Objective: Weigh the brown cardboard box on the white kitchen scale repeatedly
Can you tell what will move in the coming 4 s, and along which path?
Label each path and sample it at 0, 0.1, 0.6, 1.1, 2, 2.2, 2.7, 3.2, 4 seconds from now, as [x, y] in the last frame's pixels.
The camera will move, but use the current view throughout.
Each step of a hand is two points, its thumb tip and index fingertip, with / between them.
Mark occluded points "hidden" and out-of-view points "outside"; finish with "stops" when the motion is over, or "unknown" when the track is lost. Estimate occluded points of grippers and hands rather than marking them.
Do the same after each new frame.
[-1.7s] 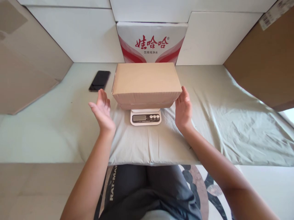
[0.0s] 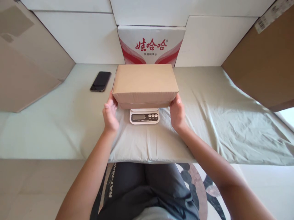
small brown cardboard box: [145, 86] [145, 86] [142, 60] [144, 69] [144, 71] [145, 72] [146, 75] [145, 86] [145, 86]
left hand: [104, 103]/[118, 90] [105, 103]/[119, 91] [98, 76]/[116, 67] [116, 72]/[126, 71] [118, 73]/[128, 75] [118, 73]/[129, 76] [103, 87]/[122, 82] [106, 101]/[122, 94] [98, 100]/[115, 89]
right hand: [176, 98]/[168, 86] [175, 98]/[166, 86] [181, 72]/[169, 57] [165, 74]/[162, 67] unknown

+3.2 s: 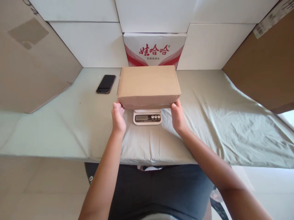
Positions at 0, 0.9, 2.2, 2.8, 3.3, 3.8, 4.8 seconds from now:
small brown cardboard box: [149, 88] [149, 89] [149, 89] [149, 78] [148, 73] stops
left hand: [113, 103]/[127, 96] [105, 102]/[120, 91] [106, 102]/[123, 91] [107, 91]/[124, 83] [120, 75]/[131, 74] [118, 75]/[128, 75] [122, 81]/[128, 76]
right hand: [171, 102]/[168, 90] [180, 100]/[178, 87] [181, 98]/[174, 87] [178, 87]/[170, 75] [167, 75]/[163, 70] [168, 77]/[168, 72] [164, 80]/[162, 74]

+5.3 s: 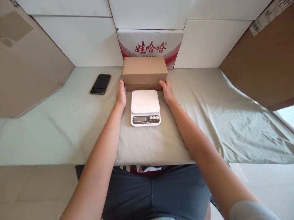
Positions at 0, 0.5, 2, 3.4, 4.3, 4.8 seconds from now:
small brown cardboard box: [145, 73] [142, 61] [147, 89] [146, 89] [147, 90] [147, 75]
left hand: [119, 78]/[127, 74] [102, 77]/[120, 68] [105, 114]/[123, 97] [106, 100]/[118, 91] [105, 103]/[117, 92] [90, 89]/[118, 76]
right hand: [159, 80]/[157, 75] [163, 76]/[161, 63] [168, 105]/[167, 88] [176, 100]/[173, 88] [175, 101]/[172, 86] [178, 89]/[174, 72]

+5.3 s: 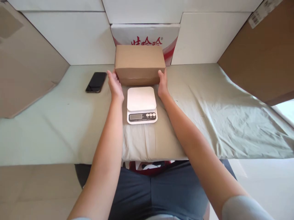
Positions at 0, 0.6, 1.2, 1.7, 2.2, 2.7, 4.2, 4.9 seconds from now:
small brown cardboard box: [140, 65] [140, 70] [140, 70] [140, 70] [140, 70] [145, 60] [143, 85] [143, 85]
left hand: [102, 72]/[120, 67] [97, 73]/[113, 70] [102, 73]/[116, 72] [107, 72]/[118, 72] [110, 76]/[120, 74] [103, 81]/[118, 71] [107, 103]/[117, 93] [73, 103]/[91, 84]
right hand: [159, 70]/[158, 65] [169, 70]/[172, 67] [168, 71]/[167, 68] [163, 72]/[161, 68] unknown

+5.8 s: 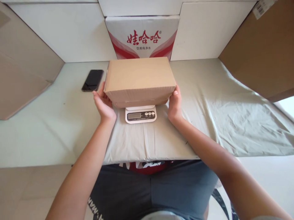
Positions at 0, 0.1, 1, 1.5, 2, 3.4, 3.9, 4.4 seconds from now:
small brown cardboard box: [140, 82] [140, 82] [141, 83] [140, 82] [140, 81] [140, 67] [140, 67] [139, 58]
left hand: [88, 93]/[108, 82] [91, 91]/[109, 83] [96, 96]/[107, 83] [97, 95]/[112, 91] [101, 95]/[116, 86] [104, 68]/[122, 71] [107, 69]/[122, 71] [102, 63]/[118, 67]
right hand: [174, 90]/[171, 79] [174, 90]/[170, 79] [175, 92]/[166, 81] [173, 91]/[164, 80] [172, 90]/[163, 77] unknown

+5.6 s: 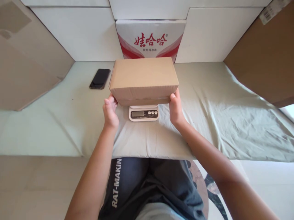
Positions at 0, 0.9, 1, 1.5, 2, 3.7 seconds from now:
left hand: [104, 98]/[120, 88] [91, 99]/[105, 82] [91, 99]/[104, 81] [98, 95]/[112, 82] [102, 95]/[116, 85] [104, 99]/[122, 90]
right hand: [171, 93]/[167, 77] [187, 88]/[184, 74] [187, 87]/[183, 76] [181, 90]/[178, 79] [180, 90]/[175, 80] unknown

